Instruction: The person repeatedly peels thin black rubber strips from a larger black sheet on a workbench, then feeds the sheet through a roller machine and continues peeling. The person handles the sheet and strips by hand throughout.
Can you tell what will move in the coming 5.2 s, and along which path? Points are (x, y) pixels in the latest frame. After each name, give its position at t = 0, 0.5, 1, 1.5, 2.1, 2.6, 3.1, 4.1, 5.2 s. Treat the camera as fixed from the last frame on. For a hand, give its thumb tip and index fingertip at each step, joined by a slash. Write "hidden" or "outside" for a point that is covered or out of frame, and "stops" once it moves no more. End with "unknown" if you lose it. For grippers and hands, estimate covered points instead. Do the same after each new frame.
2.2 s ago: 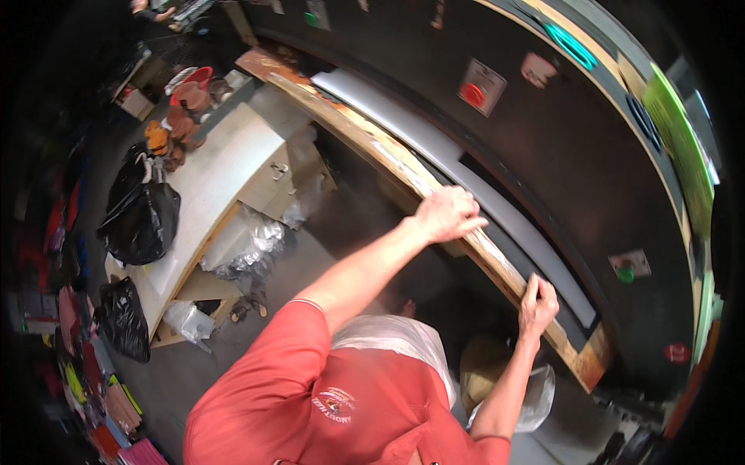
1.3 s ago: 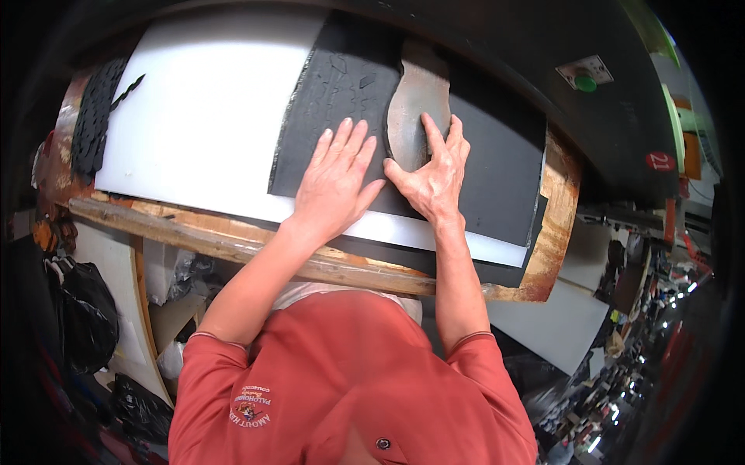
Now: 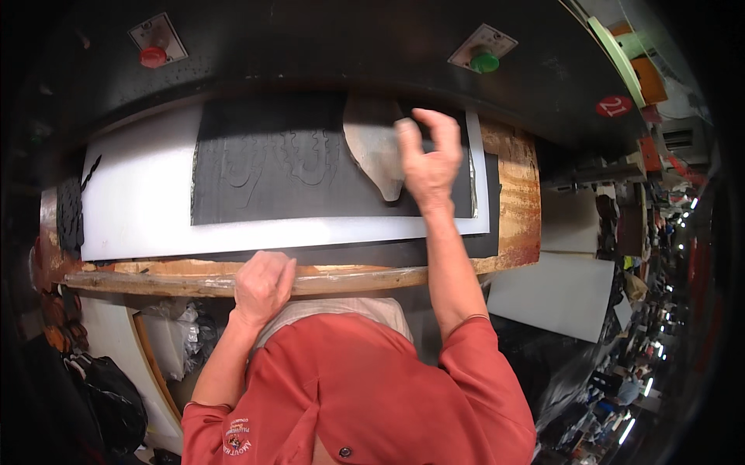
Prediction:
wooden sliding tray with white cutting board: (297, 246) (309, 246) (317, 243) (302, 239) (308, 248) (308, 248) (310, 250) (313, 221) (285, 246)
sole-shaped metal cutting die: (375, 142) (375, 142) (375, 142) (375, 142) (384, 112) (430, 126) (428, 129) hidden (435, 123)
left hand: (289, 261)/(286, 262) (287, 231)/(278, 240) (315, 235)/(303, 247) (324, 253)/(313, 263) (346, 184)/(338, 143) (327, 191)/(324, 152) (316, 264)/(315, 265) (302, 228)/(294, 239) (336, 260)/(326, 269)
right hand: (403, 125)/(417, 112) (404, 216)/(414, 223) (395, 216)/(404, 224) (407, 223)/(409, 231) (371, 166)/(395, 118) (413, 180)/(432, 143) (422, 151)/(443, 130) (418, 209)/(425, 218) (421, 170)/(462, 135)

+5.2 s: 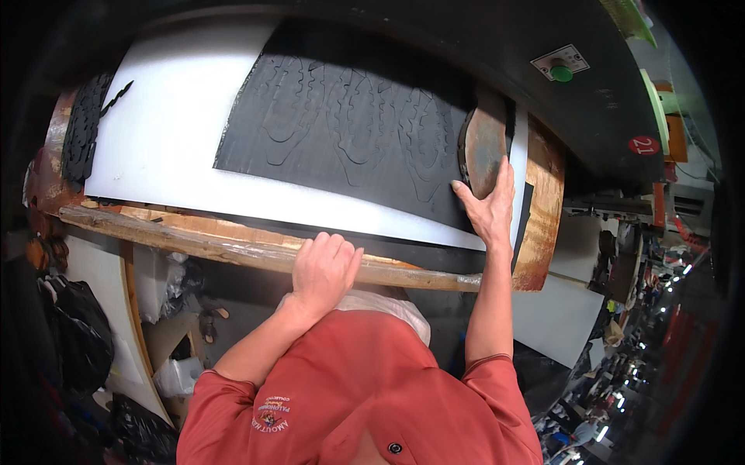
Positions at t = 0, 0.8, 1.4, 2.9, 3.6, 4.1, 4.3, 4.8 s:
wooden sliding tray with white cutting board: (300, 221) (280, 237) stops
sole-shaped metal cutting die: (484, 142) (546, 182) (542, 210) stops
large black rubber sheet: (355, 128) (355, 128) (379, 133) (373, 113) (373, 113) (383, 123) (388, 132) (370, 152)
notched black rubber loop strip: hidden hidden (295, 109) (298, 82) (301, 91) (290, 90) (282, 91) (254, 98)
bunch of black rubber offcuts: hidden hidden hidden (343, 108) (327, 93) (472, 70) (471, 79) (486, 98)
left hand: (358, 253)/(346, 260) (394, 222)/(398, 176) (252, 142)/(236, 128) (299, 118)/(287, 112) (291, 122)/(296, 118) (277, 125)/(277, 118) (260, 128)/(261, 121) (266, 122)/(262, 98)
right hand: (459, 183)/(504, 159) (540, 200)/(550, 181) (485, 185)/(488, 173) (353, 100)/(340, 108) (332, 105)/(332, 117) (509, 69)/(505, 83) (513, 82)/(506, 94) (516, 113)/(508, 123)

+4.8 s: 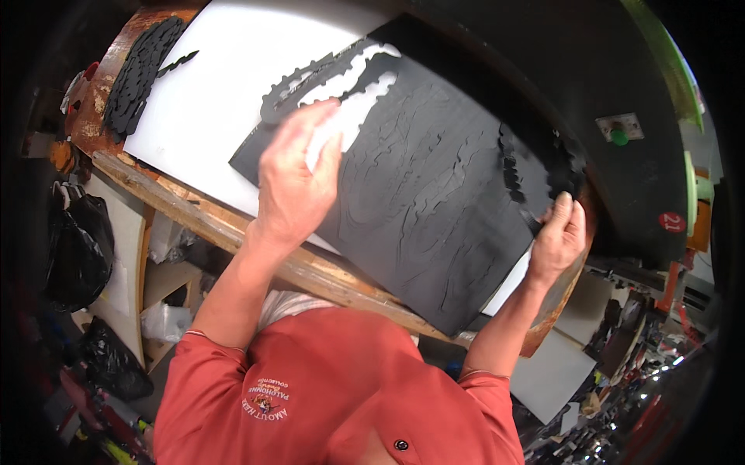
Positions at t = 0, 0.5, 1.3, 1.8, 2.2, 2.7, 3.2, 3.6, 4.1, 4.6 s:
notched black rubber loop strip: hidden hidden hidden (394, 190) (404, 196) (393, 177) (387, 170) (385, 163) (347, 141) (384, 201)
bunch of black rubber offcuts: (538, 172) (388, 177) (383, 186) (437, 191) (434, 188) (457, 179) (404, 167) (424, 179) (584, 265) (432, 227)
left hand: (325, 144)/(326, 119) (341, 188)/(334, 168) (361, 186)/(359, 185) (380, 203)/(373, 179) (410, 224)/(400, 194) (383, 202)/(381, 204) (375, 201)/(379, 203) (361, 175)/(373, 187) (299, 130)/(306, 124) (385, 252)/(385, 229)
right hand: (560, 196)/(550, 202) (380, 218)/(387, 209) (358, 217)/(374, 216) (420, 219)/(415, 219) (425, 213)/(413, 214) (464, 203)/(448, 208) (393, 200)/(399, 204) (420, 191)/(410, 204) (586, 264)/(574, 265) (427, 264)/(435, 254)

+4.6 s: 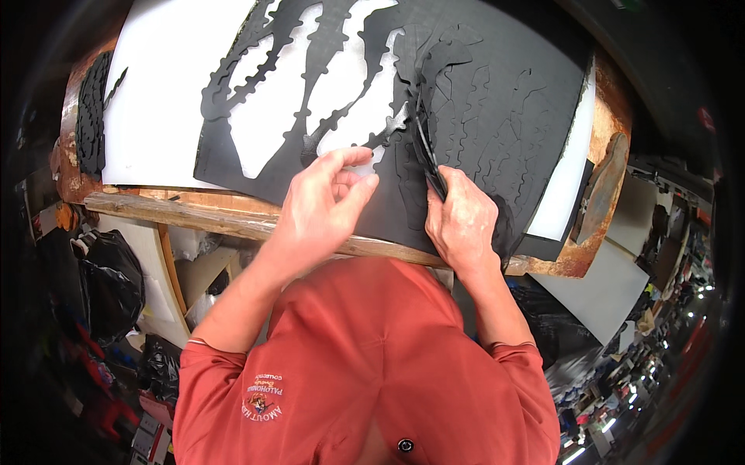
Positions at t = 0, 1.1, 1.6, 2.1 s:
bunch of black rubber offcuts: (428, 139) (461, 134) (480, 120) (458, 126)
notched black rubber loop strip: (425, 157) (425, 157) (441, 151) (434, 140)
left hand: (372, 183)/(367, 156) (453, 203)/(435, 167) (426, 178)/(420, 175) (415, 170)/(425, 163)
right hand: (435, 185)/(441, 171) (458, 167)/(447, 175) (476, 162)/(477, 152) (450, 159)/(455, 161)

